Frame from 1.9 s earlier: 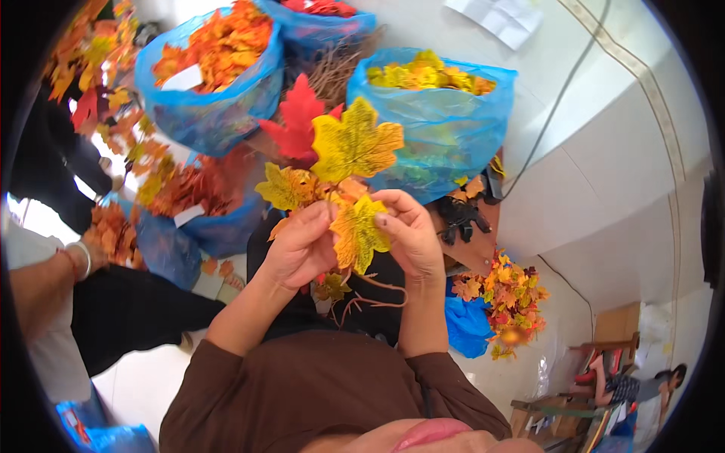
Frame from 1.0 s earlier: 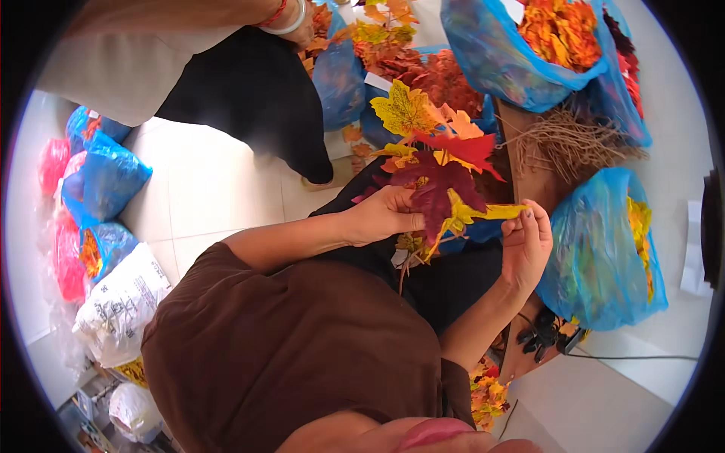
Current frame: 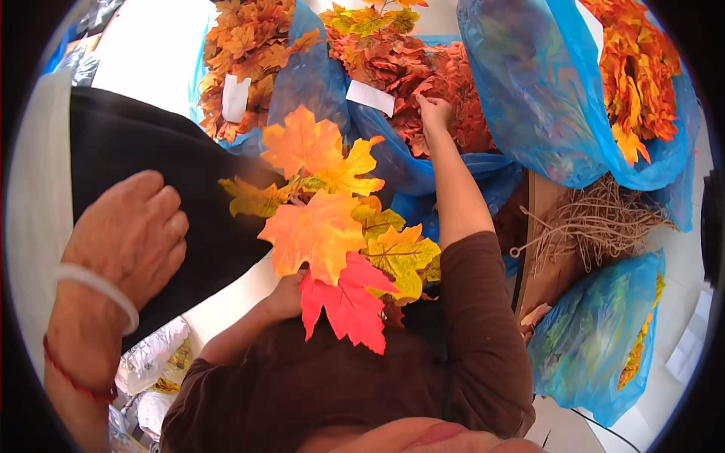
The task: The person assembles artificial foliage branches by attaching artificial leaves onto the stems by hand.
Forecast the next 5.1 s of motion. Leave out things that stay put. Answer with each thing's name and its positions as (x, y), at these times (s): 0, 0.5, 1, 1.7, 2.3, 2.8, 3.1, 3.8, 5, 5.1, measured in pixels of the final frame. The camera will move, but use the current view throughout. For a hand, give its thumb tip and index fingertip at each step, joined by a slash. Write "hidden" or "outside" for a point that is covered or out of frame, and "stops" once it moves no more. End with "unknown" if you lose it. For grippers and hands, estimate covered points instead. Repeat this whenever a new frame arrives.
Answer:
artificial maple branch with multicolored leaves: (334, 226) (333, 220) (360, 230) (521, 359) (531, 400) (536, 436) outside outside outside outside
coral-red veined two-leaf sprig: hidden (445, 101) (470, 173) (462, 407) (504, 435) outside outside outside outside outside
left hand: (327, 294)/(332, 280) (328, 285)/(337, 267) (359, 278)/(369, 261) (516, 374)/(514, 375) (534, 410)/(533, 409) (532, 443)/(534, 440) outside outside outside outside
right hand: (415, 97)/(419, 101) (452, 103)/(453, 105) (484, 182)/(479, 180) (456, 421)/(483, 418) (503, 442)/(511, 440) outside outside outside outside outside

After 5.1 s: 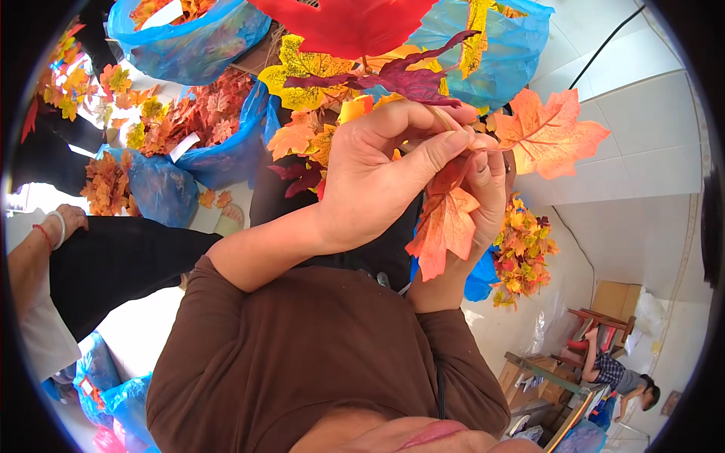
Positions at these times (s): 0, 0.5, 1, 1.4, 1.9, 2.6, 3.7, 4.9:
artificial maple branch with multicolored leaves: (351, 85) (343, 84) (334, 88) (335, 85) (336, 87) (337, 102) (361, 91) (355, 89)
coral-red veined two-leaf sprig: (496, 164) (490, 161) (484, 147) (490, 145) (486, 142) (502, 163) (520, 166) (511, 160)
left hand: (453, 143)/(459, 139) (456, 143)/(447, 139) (443, 134)/(438, 129) (440, 129)/(439, 130) (446, 135)/(443, 133) (440, 149)/(443, 139) (463, 146)/(460, 144) (465, 146)/(457, 145)
right hand: (481, 158)/(480, 143) (475, 157)/(469, 141) (457, 147)/(465, 135) (473, 137)/(462, 129) (468, 139)/(451, 131) (465, 164)/(458, 144) (502, 169)/(489, 151) (484, 153)/(473, 141)

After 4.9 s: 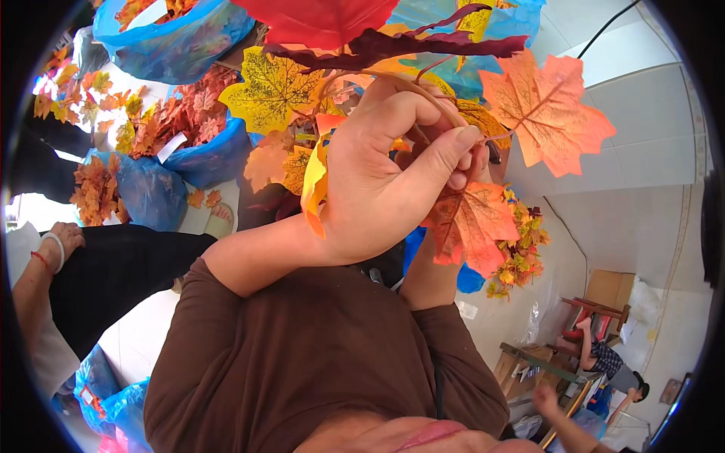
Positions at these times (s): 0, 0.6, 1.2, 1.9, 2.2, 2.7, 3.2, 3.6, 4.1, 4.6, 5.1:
artificial maple branch with multicolored leaves: (346, 79) (362, 66) (331, 81) (335, 78) (335, 76) (333, 83) (338, 87) (343, 90) (339, 92) (344, 85) (324, 92)
coral-red veined two-leaf sprig: (510, 153) (504, 135) (488, 135) (492, 138) (491, 124) (469, 105) (485, 144) (482, 121) (479, 116) (492, 131) (470, 114)
left hand: (462, 139)/(454, 137) (446, 117)/(441, 126) (433, 120)/(425, 126) (433, 127)/(426, 130) (435, 123)/(424, 127) (433, 123)/(424, 124) (424, 116)/(426, 131) (423, 123)/(424, 136) (421, 127)/(424, 136) (424, 124)/(426, 134) (423, 130)/(420, 139)
right hand: (481, 146)/(469, 133) (467, 133)/(465, 125) (463, 130)/(445, 119) (466, 135)/(454, 121) (464, 132)/(460, 120) (446, 140)/(445, 127) (429, 138)/(446, 121) (431, 146)/(450, 134) (430, 150)/(444, 133) (436, 151)/(454, 137) (429, 150)/(441, 134)

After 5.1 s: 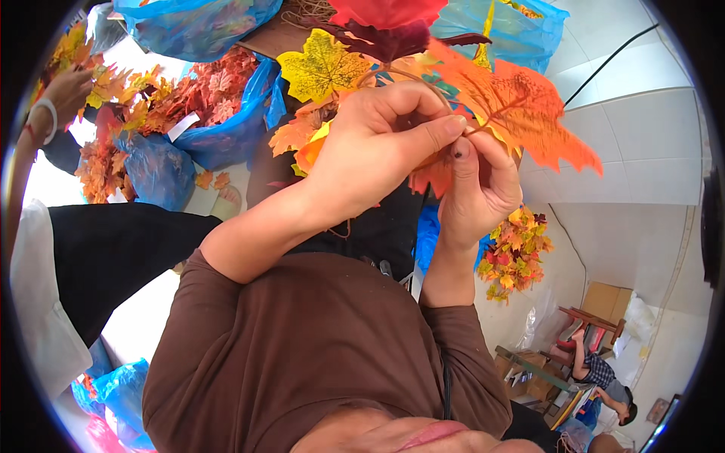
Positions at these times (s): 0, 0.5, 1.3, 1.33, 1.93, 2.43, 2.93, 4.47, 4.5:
artificial maple branch with multicolored leaves: (362, 77) (365, 100) (273, 103) (265, 103) (153, 193) (155, 163) (199, 110) (232, 89) (235, 90)
coral-red veined two-leaf sprig: (498, 113) (442, 83) (225, 84) (214, 84) (85, 240) (65, 199) (116, 93) (233, 72) (236, 73)
pale peach-orange two-leaf sprig: hidden hidden hidden hidden hidden (305, 128) (310, 129) (403, 115) (393, 105)
left hand: (456, 123)/(452, 131) (416, 146)/(413, 140) (259, 165)/(274, 174) (252, 166)/(268, 175) (158, 304)/(168, 300) (130, 204)/(137, 201) (141, 148)/(155, 125) (303, 103)/(307, 100) (306, 103)/(310, 100)
right hand: (458, 143)/(471, 129) (440, 109)/(438, 103) (280, 122)/(279, 116) (272, 122)/(271, 116) (140, 247)/(137, 238) (309, 132)/(308, 133) (310, 143)/(314, 142) (415, 149)/(406, 115) (421, 144)/(412, 108)

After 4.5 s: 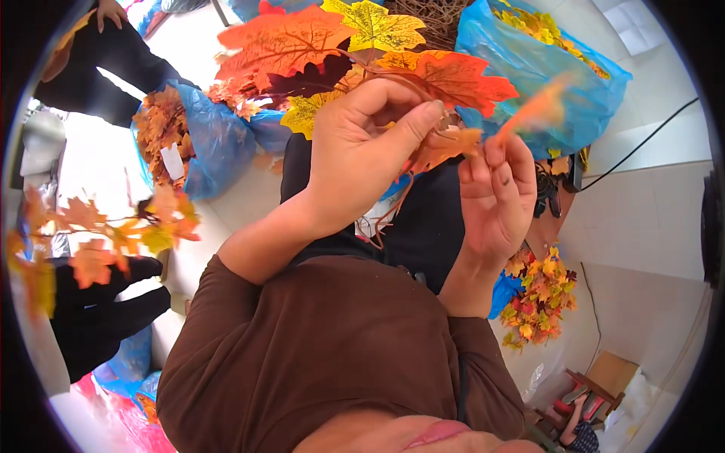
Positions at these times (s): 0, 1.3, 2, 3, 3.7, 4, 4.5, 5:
artificial maple branch with multicolored leaves: (362, 77) (440, 99) (449, 108) (443, 102) (435, 104) (436, 105) (438, 107) (439, 110)
coral-red veined two-leaf sprig: (368, 62) (487, 111) (463, 101) (479, 105) (462, 98) (463, 99) (465, 101) (466, 104)
pale peach-orange two-leaf sprig: (493, 134) (552, 217) (542, 201) (548, 197) (536, 191) stops
left hand: (427, 110)/(428, 109) (495, 147)/(490, 148) (507, 168)/(505, 169) (499, 141)/(503, 151) (501, 152)/(500, 158) (500, 156)/(499, 161) (502, 158)/(502, 164) (506, 163)/(503, 166)
right hand: (509, 173)/(507, 140) (541, 208)/(546, 189) (528, 191)/(529, 173) (542, 192)/(541, 179) (523, 179)/(522, 165) (522, 178)/(521, 166) (524, 181)/(525, 168) (524, 184)/(527, 168)

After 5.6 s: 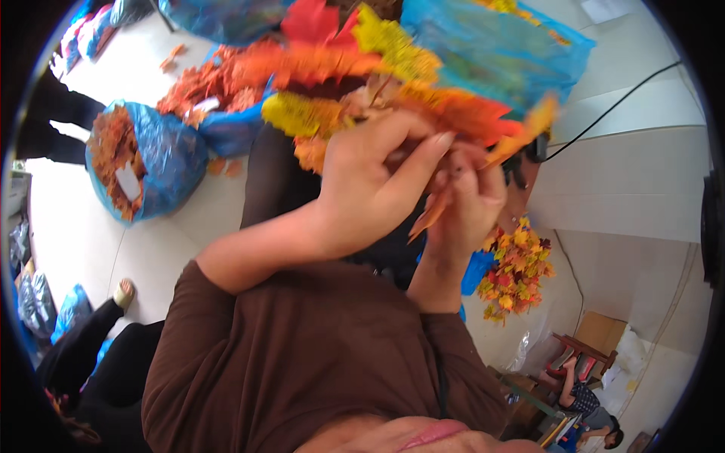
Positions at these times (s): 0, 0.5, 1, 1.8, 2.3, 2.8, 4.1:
artificial maple branch with multicolored leaves: (368, 91) (363, 85) (350, 83) (351, 89) (357, 91) (371, 81) (367, 86)
coral-red veined two-leaf sprig: (397, 88) (392, 94) (392, 78) (395, 80) (404, 85) (385, 65) (406, 72)
pale peach-orange two-leaf sprig: (487, 161) (478, 133) (483, 157) (485, 195) (475, 146) (450, 124) (422, 109)
left hand: (439, 147)/(435, 152) (422, 137)/(420, 146) (422, 127)/(418, 140) (431, 140)/(427, 152) (429, 141)/(424, 155) (421, 138)/(418, 153) (383, 147)/(386, 136)
right hand: (461, 168)/(458, 146) (438, 142)/(433, 125) (438, 146)/(438, 133) (427, 158)/(434, 141) (438, 163)/(452, 147) (436, 163)/(445, 154) (414, 136)/(425, 129)

